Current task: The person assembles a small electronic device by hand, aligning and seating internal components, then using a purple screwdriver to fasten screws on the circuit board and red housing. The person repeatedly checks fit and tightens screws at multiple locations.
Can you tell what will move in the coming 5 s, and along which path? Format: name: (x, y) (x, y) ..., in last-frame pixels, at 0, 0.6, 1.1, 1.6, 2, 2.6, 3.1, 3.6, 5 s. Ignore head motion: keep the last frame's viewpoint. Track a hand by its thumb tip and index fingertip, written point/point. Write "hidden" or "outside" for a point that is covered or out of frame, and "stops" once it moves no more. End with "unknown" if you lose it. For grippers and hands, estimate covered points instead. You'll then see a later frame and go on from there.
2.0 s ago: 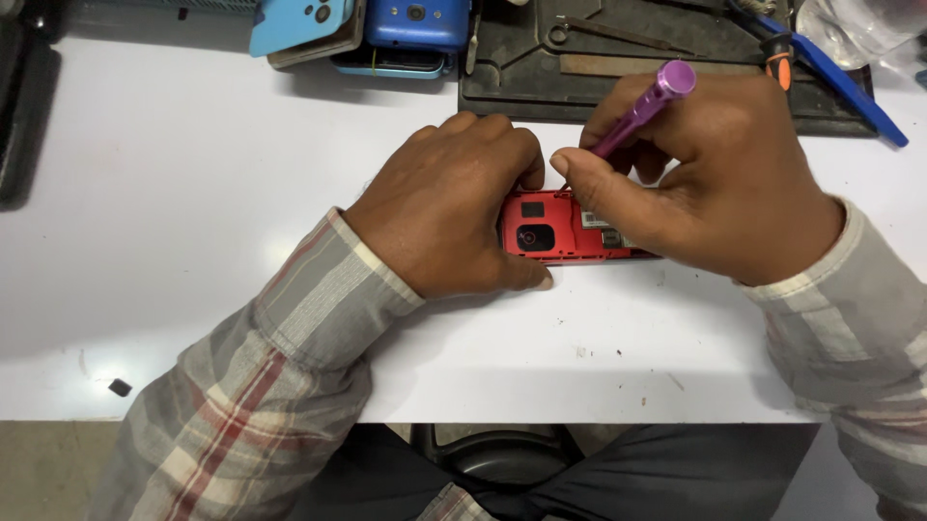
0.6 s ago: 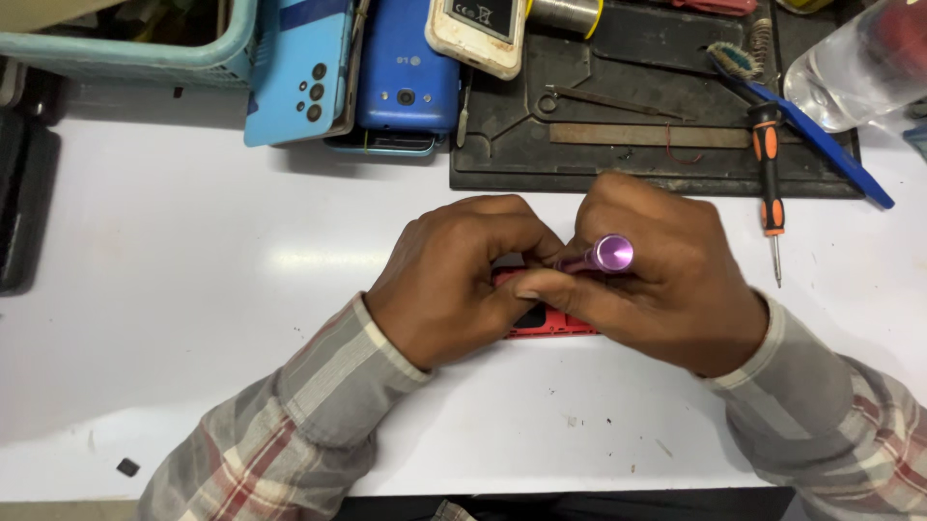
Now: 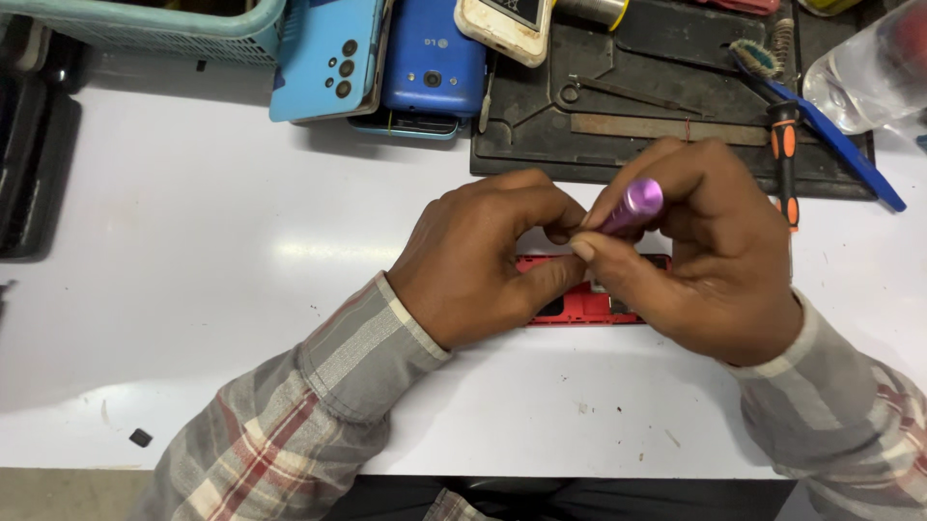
red keypad phone: (587, 295) (605, 306) (602, 307) (599, 305) (603, 303) (591, 243) (572, 159) (531, 110) (606, 223)
purple screwdriver: (620, 220) (697, 222) (694, 244) (686, 243) (724, 220) (831, 125) (837, 166) (583, 269) (674, 175)
left hand: (580, 270)/(575, 238) (558, 357)/(543, 278) (554, 348)/(544, 276) (556, 346)/(545, 274) (561, 336)/(546, 270) (523, 226)/(568, 207) (533, 187)/(531, 126) (496, 125)/(478, 83) (572, 243)/(582, 165)
right hand: (590, 251)/(631, 207) (654, 236)/(676, 207) (641, 253)/(665, 228) (635, 253)/(661, 227) (678, 229)/(715, 199) (805, 118)/(811, 125) (767, 179)/(750, 172) (569, 285)/(549, 264) (634, 181)/(655, 183)

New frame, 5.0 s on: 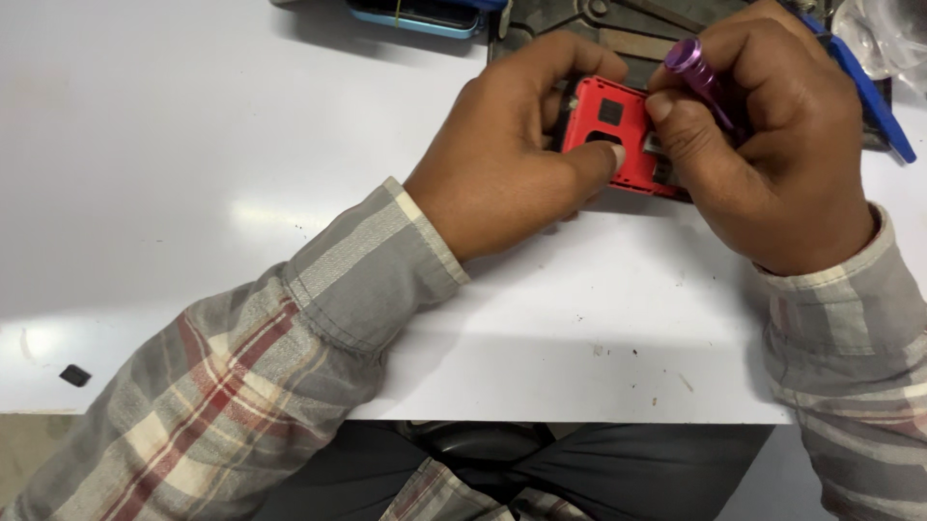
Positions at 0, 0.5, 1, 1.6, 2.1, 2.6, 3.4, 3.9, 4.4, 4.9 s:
red keypad phone: (637, 140) (631, 145) (628, 144) (638, 149) (645, 152) stops
purple screwdriver: (713, 91) (697, 96) (691, 109) (731, 67) (767, 50) (738, 73) (728, 84) (717, 80) (722, 95) (738, 92)
left hand: (601, 162)/(614, 76) (603, 166)/(613, 88) (612, 164)/(617, 93) (606, 165)/(615, 95) (610, 164)/(619, 91) (613, 164)/(622, 94) (616, 168)/(620, 95) (620, 165)/(621, 91) (627, 164)/(625, 96) (620, 169)/(626, 103)
right hand: (667, 98)/(690, 101) (660, 110)/(666, 100) (679, 123)/(679, 106) (676, 82)/(687, 85) (713, 71)/(727, 51) (687, 98)/(725, 52) (673, 107)/(722, 72) (683, 112)/(716, 72) (682, 119)/(721, 67) (699, 106)/(716, 67)

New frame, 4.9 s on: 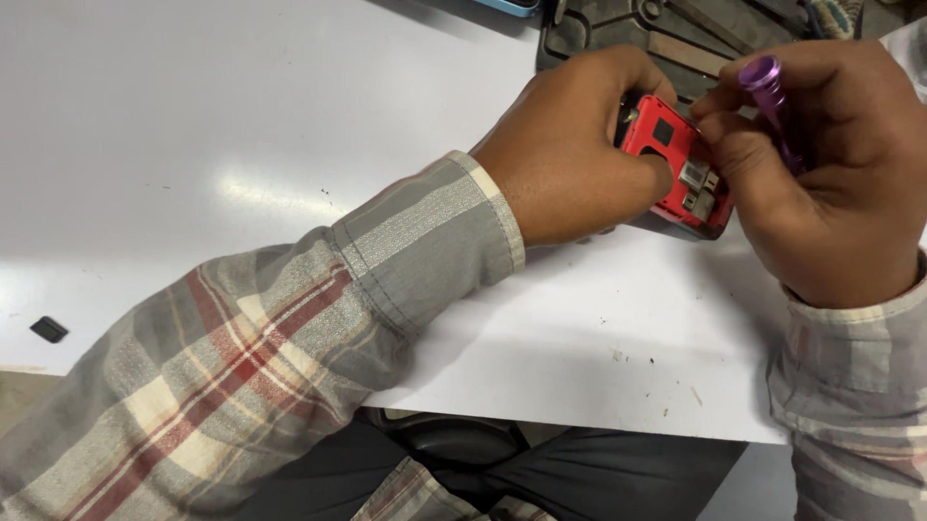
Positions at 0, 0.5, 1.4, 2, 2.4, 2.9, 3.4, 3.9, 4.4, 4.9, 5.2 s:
red keypad phone: (678, 166) (662, 197) (642, 217) (642, 219) (645, 215) stops
purple screwdriver: (775, 113) (860, 105) (780, 119) (754, 88) (745, 110) (744, 103) (766, 104) (763, 109) (743, 102) (755, 101) (739, 98)
left hand: (651, 176)/(661, 111) (616, 221)/(622, 139) (598, 248)/(596, 170) (644, 171)/(644, 147) (634, 185)/(632, 148) (650, 182)/(642, 155) (658, 172)/(661, 144) (661, 170)/(664, 146) (659, 174)/(659, 147) (662, 158)/(660, 136) (661, 169)/(663, 142)
right hand: (732, 123)/(757, 86) (890, 75)/(807, 77) (732, 126)/(695, 137) (705, 123)/(720, 86) (691, 127)/(729, 112) (724, 128)/(719, 97) (707, 130)/(735, 81) (681, 125)/(744, 117) (702, 124)/(745, 100) (739, 111)/(749, 87) (691, 120)/(714, 115)

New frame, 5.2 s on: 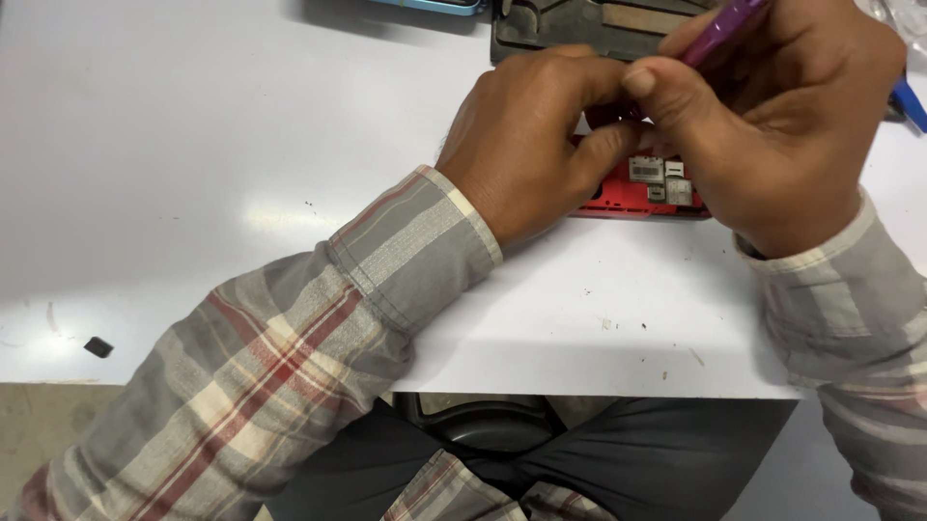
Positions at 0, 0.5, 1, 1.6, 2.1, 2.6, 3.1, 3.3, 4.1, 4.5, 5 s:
red keypad phone: (634, 181) (634, 180) (630, 182) (633, 179) (633, 180) (632, 181) (632, 181) (632, 181) (634, 181) (633, 181) (634, 159)
purple screwdriver: (700, 52) (715, 50) (697, 62) outside outside outside outside (794, 5) (702, 41) (734, 5) (776, 0)
left hand: (637, 134)/(637, 107) (640, 127)/(631, 121) (625, 153)/(621, 113) (606, 234)/(604, 120) (593, 222)/(603, 123) (591, 225)/(604, 121) (586, 217)/(602, 122) (585, 214)/(601, 117) (573, 214)/(609, 109) (560, 199)/(608, 96) (567, 183)/(603, 71)
right hand: (656, 81)/(680, 73) (679, 66)/(685, 54) (655, 75)/(668, 67) outside outside outside outside (780, 22)/(759, 5) (680, 59)/(693, 46) (717, 23)/(711, 35) (770, 32)/(737, 98)

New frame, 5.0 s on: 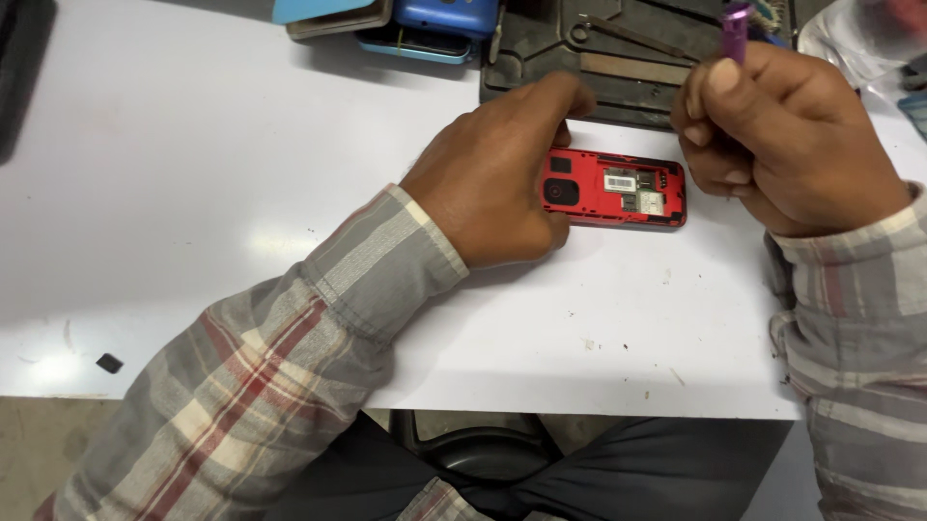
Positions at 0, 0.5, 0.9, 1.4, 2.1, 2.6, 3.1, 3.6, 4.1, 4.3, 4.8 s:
red keypad phone: (611, 188) (614, 177) (601, 170) (597, 167) (608, 172) (609, 186) (604, 186) (614, 211) stops
purple screwdriver: (733, 43) (695, 95) (652, 157) (656, 160) (687, 120) (759, 105) (779, 87) (728, 72) (681, 80) (713, 72) (647, 140)
left hand: (550, 211)/(579, 107) (569, 207)/(578, 85) (584, 204)/(564, 83) (598, 201)/(563, 74) (562, 201)/(574, 89) (552, 215)/(581, 102) (551, 216)/(571, 101) (553, 235)/(589, 113) (546, 233)/(583, 116) (544, 230)/(585, 113) (546, 235)/(575, 103)
right hand: (728, 71)/(705, 131) (660, 138)/(654, 141) (627, 172)/(633, 160) (632, 180)/(628, 165) (663, 145)/(642, 143) (739, 112)/(677, 129) (759, 95)/(711, 109) (690, 98)/(687, 80) (670, 95)/(662, 84) (682, 81)/(695, 88) (621, 160)/(616, 148)

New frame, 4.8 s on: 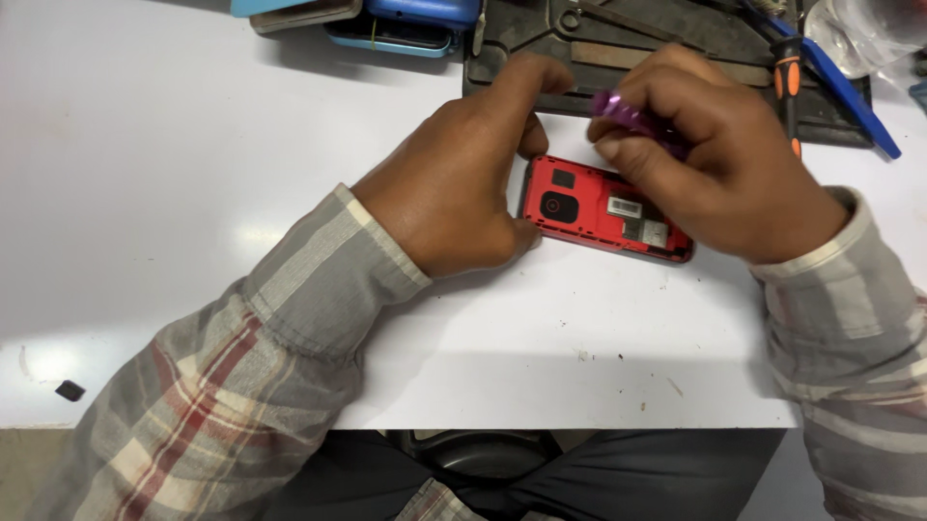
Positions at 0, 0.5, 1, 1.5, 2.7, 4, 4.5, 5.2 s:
red keypad phone: (608, 211) (628, 219) (626, 197) (631, 198) (626, 199) (622, 193) (637, 188) (641, 206)
purple screwdriver: (642, 124) (640, 114) (709, 150) (640, 266) (801, 207) (682, 225) (720, 209) (716, 214)
left hand: (533, 231)/(560, 85) (562, 231)/(597, 95) (560, 241)/(588, 191) (555, 229)/(588, 188) (564, 245)/(579, 192) (570, 246)/(573, 193) (612, 281)/(605, 234) (637, 277)/(626, 247)
right hand: (613, 148)/(607, 134) (614, 143)/(615, 126) (681, 184)/(681, 160) (622, 269)/(624, 253) (752, 221)/(728, 206) (608, 250)/(637, 231) (599, 223)/(673, 245) (613, 253)/(683, 195)

